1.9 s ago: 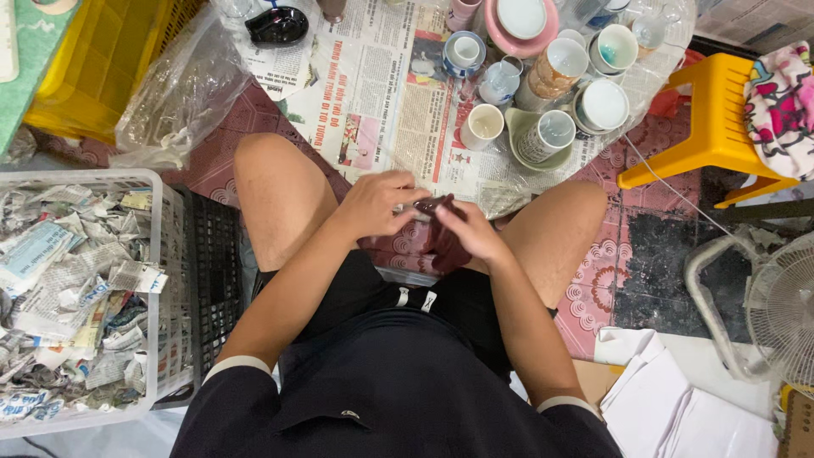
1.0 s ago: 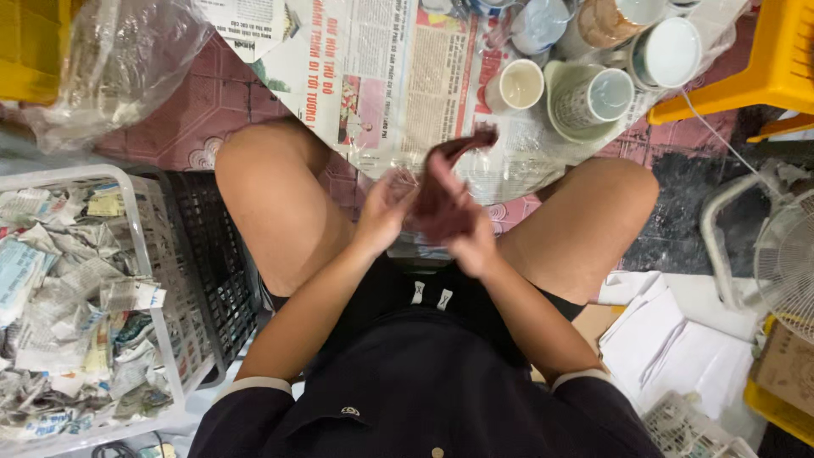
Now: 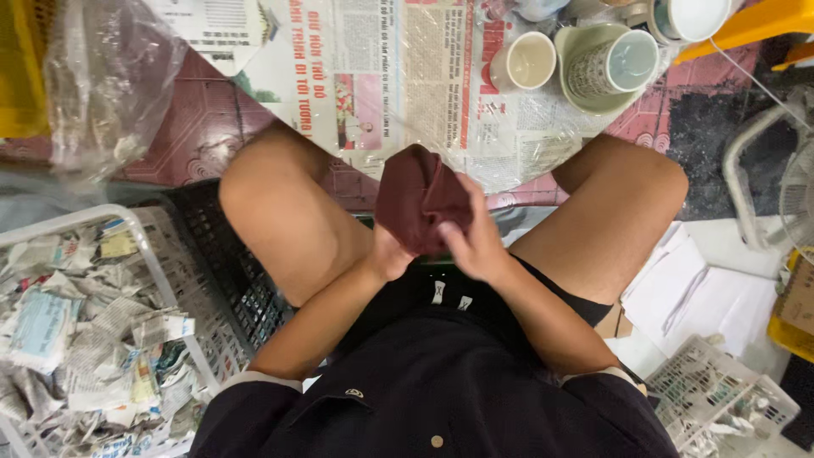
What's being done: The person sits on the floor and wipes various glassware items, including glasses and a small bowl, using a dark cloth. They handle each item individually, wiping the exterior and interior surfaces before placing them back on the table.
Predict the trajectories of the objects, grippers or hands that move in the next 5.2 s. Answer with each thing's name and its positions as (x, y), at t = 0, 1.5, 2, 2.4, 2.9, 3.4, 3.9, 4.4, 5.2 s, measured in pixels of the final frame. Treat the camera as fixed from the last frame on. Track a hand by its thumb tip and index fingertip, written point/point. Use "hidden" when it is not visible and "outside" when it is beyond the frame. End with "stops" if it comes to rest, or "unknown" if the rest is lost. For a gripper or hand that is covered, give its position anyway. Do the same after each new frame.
dark maroon cloth: (420, 200) (414, 208) (424, 196) (440, 178) (438, 188) (501, 109) (537, 134) (519, 124) (530, 118)
small clear glass: hidden (393, 197) (406, 185) (410, 183) (429, 259) (461, 143) (483, 158) (466, 148) (494, 133)
left hand: (429, 239)/(420, 188) (428, 201)/(421, 184) (438, 200)/(431, 178) (439, 195)/(435, 182) (444, 288)/(439, 239) (481, 158)/(459, 129) (495, 173)/(477, 146) (472, 115)/(457, 163) (492, 153)/(469, 117)
right hand: (444, 221)/(463, 174) (534, 274)/(539, 265) (560, 278)/(563, 269) (684, 221)/(686, 191) (433, 241)/(432, 154) (541, 93)/(505, 61) (536, 131)/(530, 118) (523, 123)/(530, 104) (534, 93)/(516, 78)

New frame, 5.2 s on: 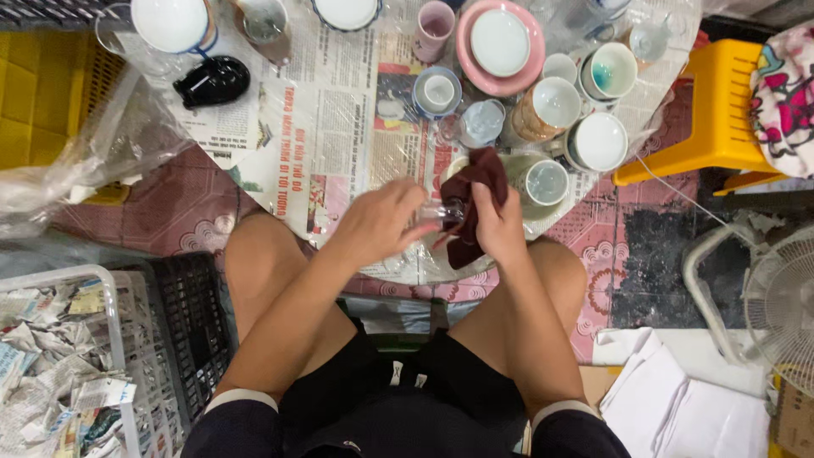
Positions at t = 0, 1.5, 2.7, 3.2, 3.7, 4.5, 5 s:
dark maroon cloth: (473, 204) (524, 219) (445, 214) (394, 225) (400, 215) (400, 204) (394, 207)
small clear glass: (439, 212) (439, 179) hidden hidden hidden hidden hidden
left hand: (437, 227)/(420, 198) (446, 194)/(428, 171) (440, 179)/(453, 153) (249, 103)/(225, 81) (249, 101)/(241, 90) (256, 98)/(236, 81) (249, 95)/(238, 80)
right hand: (476, 186)/(464, 173) (578, 217)/(542, 190) (476, 215)/(463, 195) (414, 252)/(395, 232) (415, 227)/(404, 203) (410, 212)/(400, 195) (405, 216)/(393, 199)

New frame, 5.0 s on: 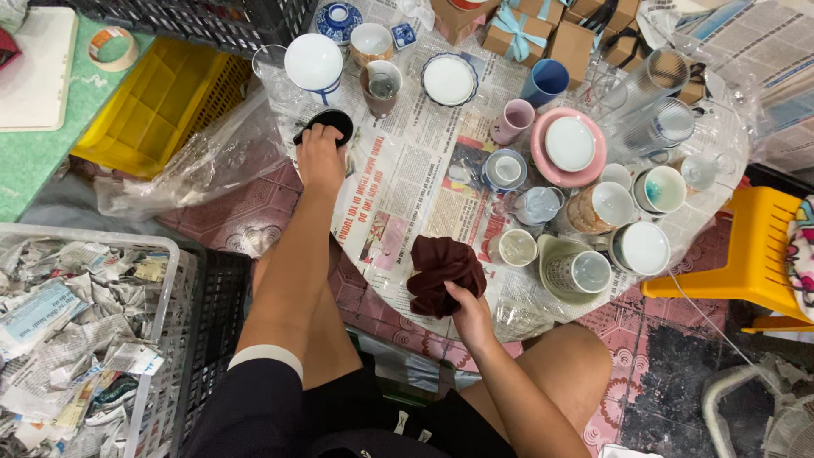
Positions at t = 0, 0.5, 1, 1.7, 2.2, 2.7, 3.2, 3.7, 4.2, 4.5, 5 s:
dark maroon cloth: (444, 274) (446, 277) (443, 275) (437, 270) (477, 294) (502, 273) (462, 290) (437, 276) (504, 269) (445, 253) (424, 265)
glossy black dish: (327, 127) (327, 126) (326, 116) (378, 144) (384, 177) (426, 243) (459, 265) (416, 237) (446, 262) hidden hidden
left hand: (343, 150)/(339, 137) (342, 145)/(336, 131) (346, 147)/(323, 117) (386, 174)/(366, 132) (348, 182)/(376, 152) (404, 225)/(450, 232) (464, 272)/(477, 271) (394, 220)/(429, 219) (443, 254)/(459, 245) (458, 267)/(471, 242) (459, 296)/(465, 263)
right hand: (453, 284)/(444, 266) (455, 286)/(447, 266) (452, 286)/(440, 281) (439, 301)/(435, 278) (507, 284)/(509, 285) (541, 313)/(525, 252) (440, 310)/(495, 263) (427, 317)/(451, 266) (543, 278)/(549, 238) (453, 286)/(439, 229) (456, 285)/(463, 259)

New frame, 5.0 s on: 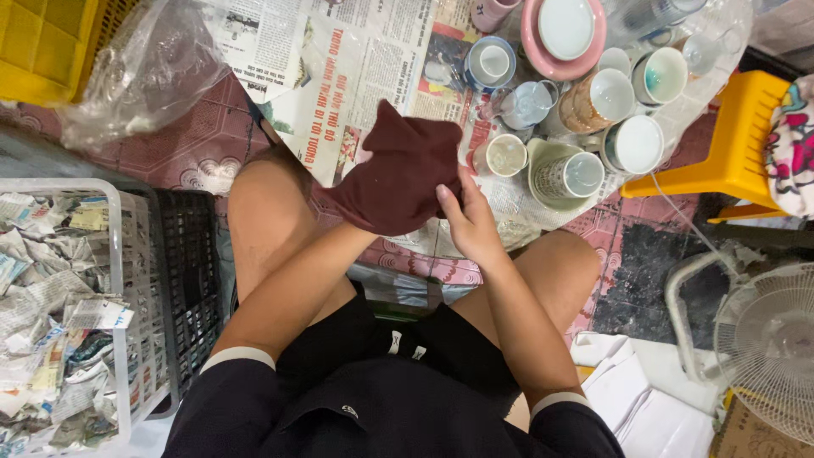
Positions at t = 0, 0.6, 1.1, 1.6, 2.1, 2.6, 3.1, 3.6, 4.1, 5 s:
dark maroon cloth: (401, 172) (415, 186) (463, 162) (439, 165) (434, 162) (430, 168) (440, 182) (429, 169) (435, 192) (449, 175)
left hand: (442, 202)/(447, 164) (424, 207)/(436, 177) (353, 101)/(353, 102) (432, 180)/(426, 159) (431, 165)/(430, 142) (433, 156)/(430, 145) (431, 188)/(432, 162) (413, 175)/(426, 139) (421, 206)/(441, 175) (422, 171)/(446, 151)
right hand: (438, 191)/(443, 160) (440, 197)/(435, 181) (487, 181)/(487, 157) (456, 182)/(454, 171) (440, 191)/(444, 197) (474, 180)/(516, 137) (450, 190)/(467, 194) (446, 209)/(471, 155) (441, 212)/(447, 166) (447, 195)/(481, 142)

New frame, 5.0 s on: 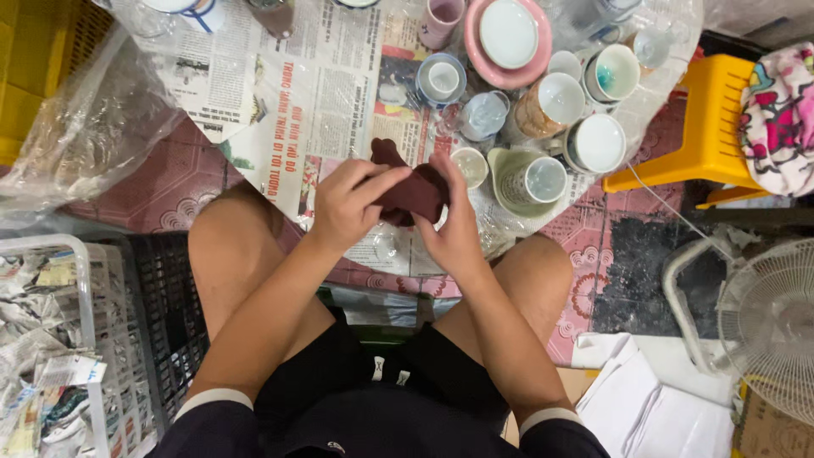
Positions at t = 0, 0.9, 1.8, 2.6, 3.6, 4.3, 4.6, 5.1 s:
dark maroon cloth: (411, 188) (418, 192) (419, 193) (391, 186) (388, 183) (394, 210) (395, 208) (391, 223)
left hand: (384, 187)/(403, 166) (407, 202)/(409, 174) (405, 199)/(398, 178) (372, 170)/(368, 146) (353, 193)/(366, 157) (389, 201)/(402, 174) (387, 195)/(393, 170) (386, 198)/(392, 186)
right hand: (414, 208)/(439, 152) (423, 202)/(436, 179) (436, 196)/(440, 176) (445, 209)/(447, 183) (419, 209)/(431, 171) (411, 217)/(410, 183) (415, 204)/(420, 191) (406, 208)/(420, 217)

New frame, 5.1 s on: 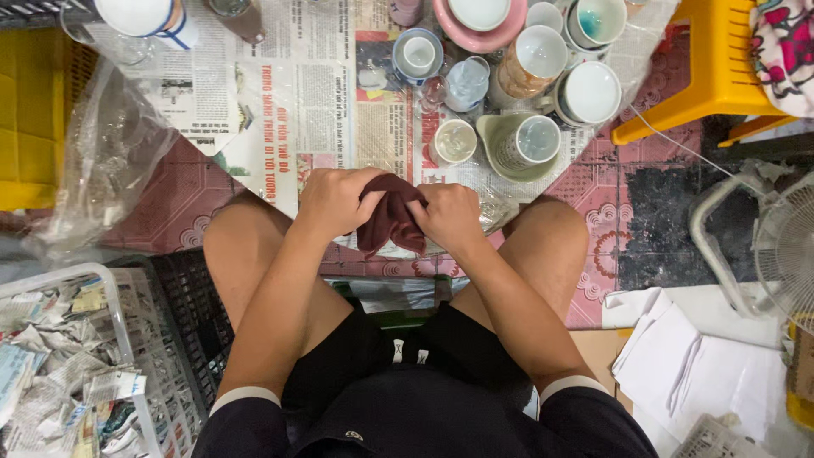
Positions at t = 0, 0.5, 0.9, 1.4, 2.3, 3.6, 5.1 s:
dark maroon cloth: (392, 214) (380, 186) (380, 195) (400, 179) (415, 163) (380, 147) (386, 186)
left hand: (383, 189)/(387, 177) (359, 165)/(368, 146) (349, 173)/(367, 147) (397, 183)/(397, 141) (397, 180)/(387, 158) (368, 155)/(355, 127) (378, 168)/(354, 178)
right hand: (406, 197)/(422, 205) (403, 193)/(402, 165) (413, 193)/(407, 185) (438, 177)/(426, 158) (454, 171)/(446, 152) (410, 193)/(408, 175) (397, 199)/(403, 193)

